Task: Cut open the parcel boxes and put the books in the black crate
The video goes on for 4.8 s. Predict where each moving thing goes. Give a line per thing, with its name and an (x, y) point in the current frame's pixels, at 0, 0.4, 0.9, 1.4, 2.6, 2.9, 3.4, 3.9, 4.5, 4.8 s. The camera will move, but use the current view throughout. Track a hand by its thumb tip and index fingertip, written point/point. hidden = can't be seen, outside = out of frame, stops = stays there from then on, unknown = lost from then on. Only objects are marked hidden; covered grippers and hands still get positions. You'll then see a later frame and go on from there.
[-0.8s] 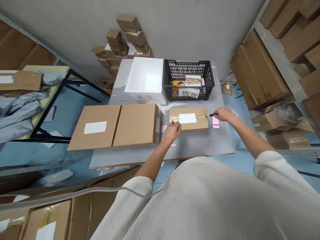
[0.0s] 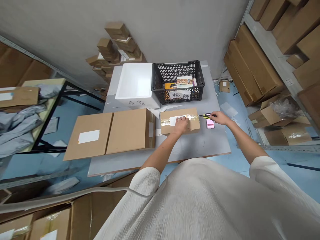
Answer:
black and yellow utility knife: (207, 116) (206, 116) (202, 116) (208, 121) (206, 120) (205, 120) (211, 113) (190, 110) (185, 112) (189, 114)
left hand: (190, 130)/(189, 122) (190, 132)/(189, 121) (189, 133)/(189, 122) (190, 133)/(189, 122) (187, 119)/(187, 112) (187, 118)/(186, 112) (188, 119)/(187, 112) (185, 130)/(182, 121) (179, 130)/(181, 125) (176, 130)/(174, 126)
right hand: (210, 117)/(210, 119) (208, 117)/(206, 117) (206, 115)/(204, 115) (207, 123)/(210, 125) (207, 123)/(204, 119) (206, 122)/(204, 118) (211, 116)/(211, 111) (191, 113)/(190, 110) (186, 115)/(186, 114) (190, 116)/(190, 114)

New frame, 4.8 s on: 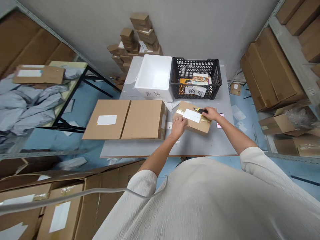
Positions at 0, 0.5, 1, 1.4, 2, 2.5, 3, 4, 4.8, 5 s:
black and yellow utility knife: (202, 111) (202, 120) (195, 104) (199, 104) (209, 119) (214, 119) (214, 119) (213, 118) (219, 123) (217, 120)
left hand: (188, 125)/(186, 120) (181, 120)/(183, 117) (203, 133)/(195, 120) (201, 132)/(195, 119) (185, 129)/(194, 116) (193, 129)/(199, 117) (193, 130)/(197, 119) (193, 131)/(198, 119) (196, 129)/(199, 116) (197, 118)/(198, 112)
right hand: (202, 113)/(203, 112) (202, 123)/(203, 122) (195, 106)/(196, 105) (199, 107)/(200, 106) (208, 121)/(209, 121) (215, 118)/(215, 122) (214, 122)/(215, 123) (214, 120)/(215, 120) (216, 123)/(219, 124) (217, 119)/(218, 123)

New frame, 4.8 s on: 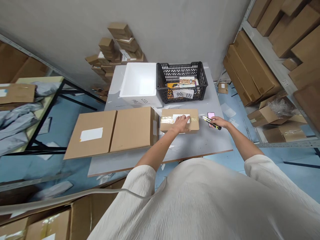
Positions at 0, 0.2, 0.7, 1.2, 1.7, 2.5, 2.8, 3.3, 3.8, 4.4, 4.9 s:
black and yellow utility knife: (210, 122) (208, 119) (202, 121) (201, 120) (201, 120) (211, 111) (211, 117) (217, 130) (221, 128) (206, 137) (206, 137)
left hand: (189, 130)/(190, 118) (188, 120)/(188, 114) (188, 120)/(190, 111) (189, 118)/(190, 113) (189, 118)/(185, 111) (189, 118)/(186, 113) (188, 118)/(185, 112) (187, 120)/(184, 113) (186, 120)/(183, 113) (174, 125)/(167, 118) (177, 129)/(169, 119)
right hand: (207, 122)/(211, 123) (207, 118)/(209, 122) (206, 124)/(204, 120) (206, 125)/(203, 120) (206, 125)/(204, 120) (215, 119)/(214, 114) (213, 125)/(212, 120) (218, 138)/(216, 134) (212, 130)/(210, 127) (195, 124)/(195, 116) (199, 125)/(199, 117)

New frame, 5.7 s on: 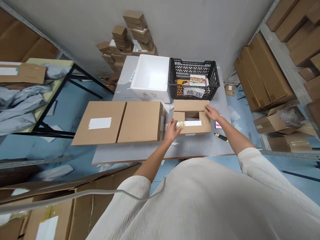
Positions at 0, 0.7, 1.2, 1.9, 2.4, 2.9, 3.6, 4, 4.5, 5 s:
left hand: (181, 128)/(178, 122) (177, 134)/(177, 132) (184, 143)/(191, 133) (178, 140)/(173, 126) (176, 140)/(173, 125) (177, 133)/(178, 112) (174, 119)/(178, 108) (174, 121)/(178, 110) stops
right hand: (204, 110)/(204, 106) (202, 113)/(204, 107) (196, 117)/(202, 107) (197, 116)/(203, 106) (219, 114)/(219, 113) (220, 119)/(222, 117) (189, 121)/(188, 118) (189, 127)/(188, 124) stops

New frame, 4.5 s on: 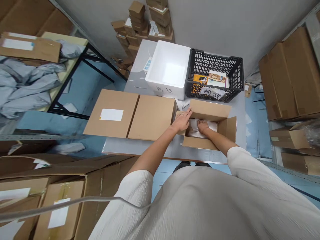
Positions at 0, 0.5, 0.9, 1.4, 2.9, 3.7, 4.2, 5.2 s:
small cardboard parcel box: (206, 126) (206, 127) (205, 126) (206, 125) (206, 126) (207, 128) (206, 126) (200, 104)
white foam wrapping bag: (200, 129) (201, 129) (200, 131) (211, 121) (226, 148) (231, 150) stops
left hand: (187, 123)/(193, 110) (187, 123)/(192, 111) (188, 123)/(192, 113) (190, 124)/(192, 118) (206, 130)/(203, 127) (197, 128)/(197, 123) (186, 120)/(185, 117) (184, 104)/(182, 100)
right hand: (200, 128)/(198, 122) (199, 129)/(197, 123) (204, 133)/(200, 130) (217, 124)/(213, 120) (231, 144)/(231, 141) (228, 139)/(235, 130) (221, 147)/(223, 126) (213, 124)/(217, 107)

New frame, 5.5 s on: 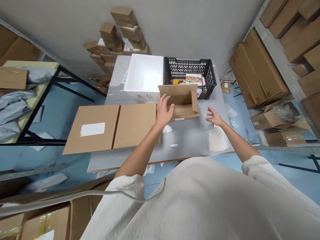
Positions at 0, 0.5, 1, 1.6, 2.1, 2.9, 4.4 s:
white foam wrapping bag: (218, 139) (217, 138) (213, 138) (214, 132) (206, 133) (177, 98) (173, 104)
small tan book: hidden hidden hidden (218, 143) (215, 144) (215, 144) (212, 138)
left hand: (174, 104)/(171, 96) (210, 132)/(212, 127) (216, 143)/(213, 137) (215, 135)/(212, 131) (206, 130)/(202, 128) (174, 98)/(170, 95) (209, 142)/(210, 138)
right hand: (205, 120)/(206, 107) (221, 131)/(223, 125) (218, 138)/(220, 133) (220, 134)/(220, 134) (208, 130)/(208, 131) (194, 114)/(193, 111) (217, 139)/(215, 136)

